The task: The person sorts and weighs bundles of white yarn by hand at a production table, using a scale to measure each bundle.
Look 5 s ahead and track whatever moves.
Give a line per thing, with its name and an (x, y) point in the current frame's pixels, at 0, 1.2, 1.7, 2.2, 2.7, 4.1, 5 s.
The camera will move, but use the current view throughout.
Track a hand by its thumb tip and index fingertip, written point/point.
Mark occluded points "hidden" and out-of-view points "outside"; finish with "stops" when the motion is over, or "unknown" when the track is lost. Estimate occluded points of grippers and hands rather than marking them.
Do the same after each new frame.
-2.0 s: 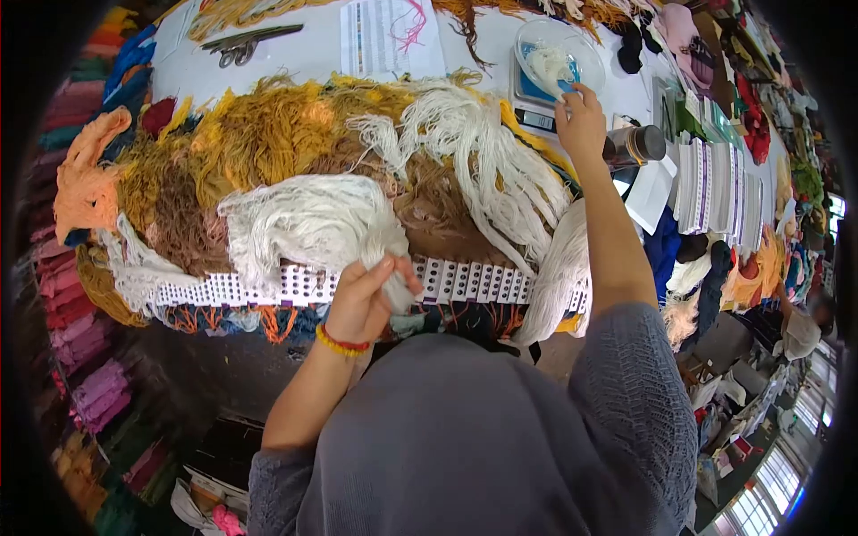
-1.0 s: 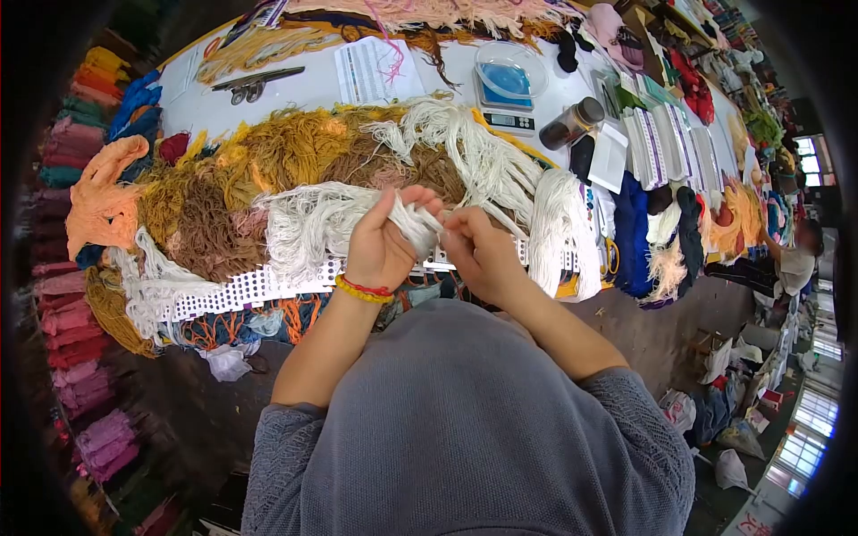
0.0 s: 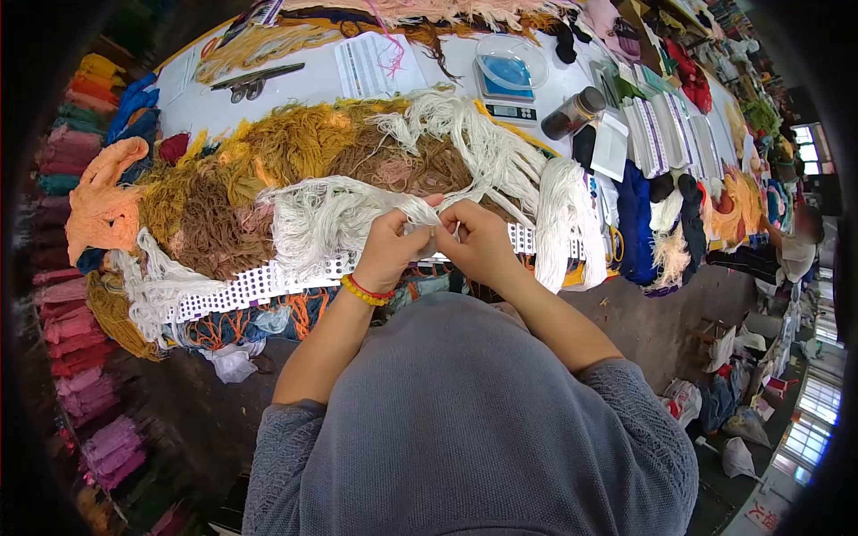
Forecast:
large white yarn hank: (338, 218) (278, 205) (207, 245) (252, 219) (276, 218) (311, 129) (334, 159)
small white yarn bundle: hidden (487, 163) (551, 165) (512, 180) (527, 191) (543, 6) (506, 66)
left hand: (427, 230)/(438, 206) (163, 202)/(169, 220) (100, 207)/(98, 218) (279, 172)/(281, 186) (360, 186)/(351, 197) (284, 96)/(297, 109) (399, 150)/(419, 155)
right hand: (439, 231)/(447, 228) (582, 132)/(580, 149) (661, 125)/(668, 138) (632, 150)/(639, 163) (641, 183)/(644, 195) unknown

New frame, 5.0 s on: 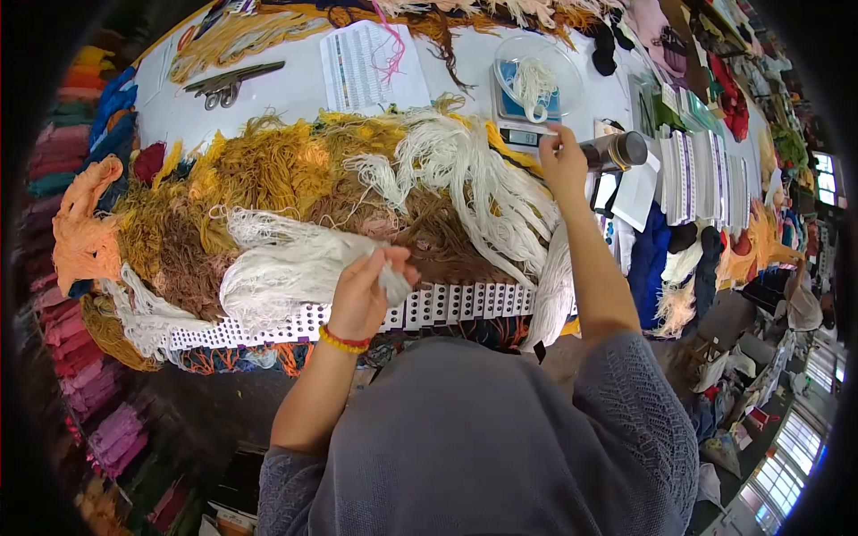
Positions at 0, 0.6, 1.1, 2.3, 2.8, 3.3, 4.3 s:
large white yarn hank: (295, 268) (299, 280) (286, 294) (287, 289) (253, 277) (295, 265) (272, 350)
left hand: (375, 251)/(401, 255) (403, 262)/(416, 257) (380, 265)/(400, 265) (389, 272)/(396, 270) (179, 306)/(183, 292) (302, 306)/(323, 301) (363, 353)/(395, 308)
right hand: (540, 143)/(544, 132) (413, 270)/(414, 269) (409, 274)/(405, 280) (417, 269)/(414, 275) (522, 152)/(526, 159) (536, 123)/(542, 117) (402, 348)/(408, 338)

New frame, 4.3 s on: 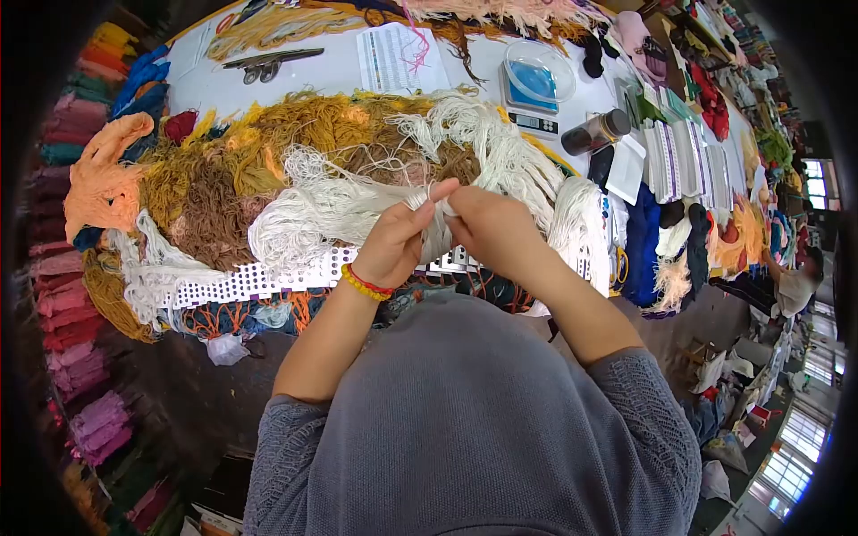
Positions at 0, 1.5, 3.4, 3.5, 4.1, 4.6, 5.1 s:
large white yarn hank: (328, 214) (283, 213) (313, 184) (316, 179) (326, 177) (305, 191) (278, 239)
small white yarn bundle: hidden (490, 184) (596, 30) (584, 36) (533, 79) stops
left hand: (427, 200)/(449, 181) (175, 211)/(183, 230) (389, 180)/(394, 191) (391, 178)/(396, 189) (403, 191)/(411, 199) (359, 173)/(385, 163) (330, 235)/(360, 210)
right hand: (453, 217)/(460, 206) (590, 181)/(581, 186) unknown

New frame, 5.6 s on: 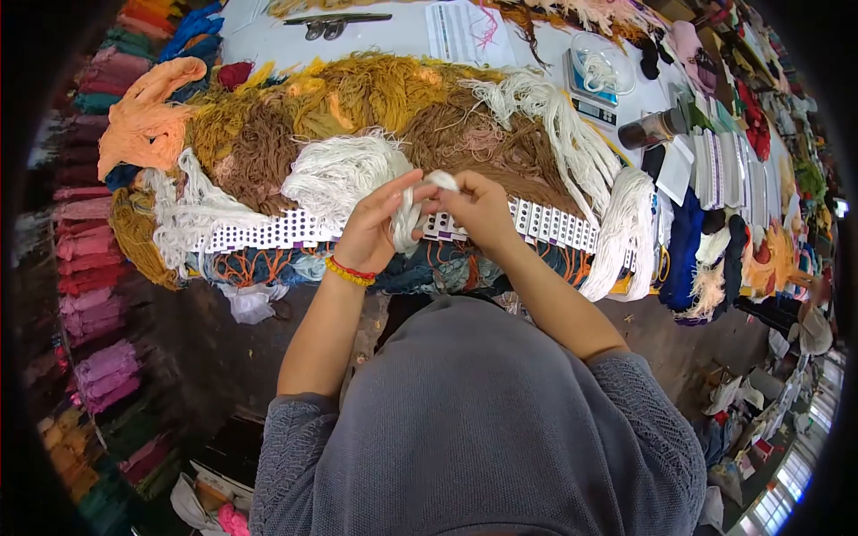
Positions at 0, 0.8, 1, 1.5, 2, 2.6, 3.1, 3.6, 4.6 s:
large white yarn hank: (349, 174) (158, 176) (114, 203) (196, 218) stops
small white yarn bundle: (441, 181) (550, 154) (532, 203) (355, 216) (345, 217) (339, 213) (347, 214) (361, 216) (356, 217)
left hand: (397, 192)/(419, 173) (44, 181)/(48, 167) unknown
right hand: (441, 200)/(440, 195) (769, 209)/(760, 204) (668, 162)/(662, 152) (288, 221)/(296, 222) (277, 223)/(284, 223) (278, 224)/(284, 219) (281, 218)/(290, 220) (289, 233)/(301, 220) (291, 226)/(294, 230)

